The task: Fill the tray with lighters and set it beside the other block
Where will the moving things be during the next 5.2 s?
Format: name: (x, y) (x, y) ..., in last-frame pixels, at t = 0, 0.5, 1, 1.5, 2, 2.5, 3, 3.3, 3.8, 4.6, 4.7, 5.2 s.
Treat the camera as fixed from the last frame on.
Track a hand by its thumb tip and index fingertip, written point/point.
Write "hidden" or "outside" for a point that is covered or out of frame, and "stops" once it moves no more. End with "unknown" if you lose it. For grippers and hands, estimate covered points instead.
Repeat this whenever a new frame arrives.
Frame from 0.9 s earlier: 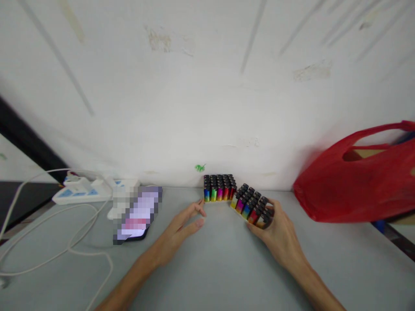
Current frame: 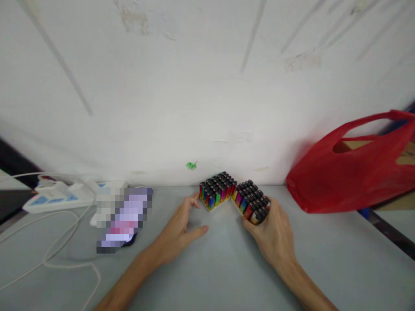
yellow tray of multicolored lighters: (217, 190) (223, 197) (222, 195) (220, 194) (220, 194) (214, 191) stops
yellow tray of multicolored lighters: (251, 201) (250, 199) (242, 197) (240, 194) (240, 194) (234, 191) stops
left hand: (207, 224)/(200, 211) (208, 231)/(204, 220) (212, 236)/(206, 227) (213, 236)/(205, 229) (212, 244)/(217, 219) (213, 236)/(214, 213) (210, 236)/(215, 212) (209, 236)/(215, 213) (208, 235)/(215, 212) stops
right hand: (250, 216)/(260, 200) (246, 214)/(256, 198) (243, 218)/(252, 189) (239, 213)/(251, 187) (238, 210)/(249, 187) (233, 209)/(243, 187) (242, 209)/(246, 207) (240, 211)/(239, 212) stops

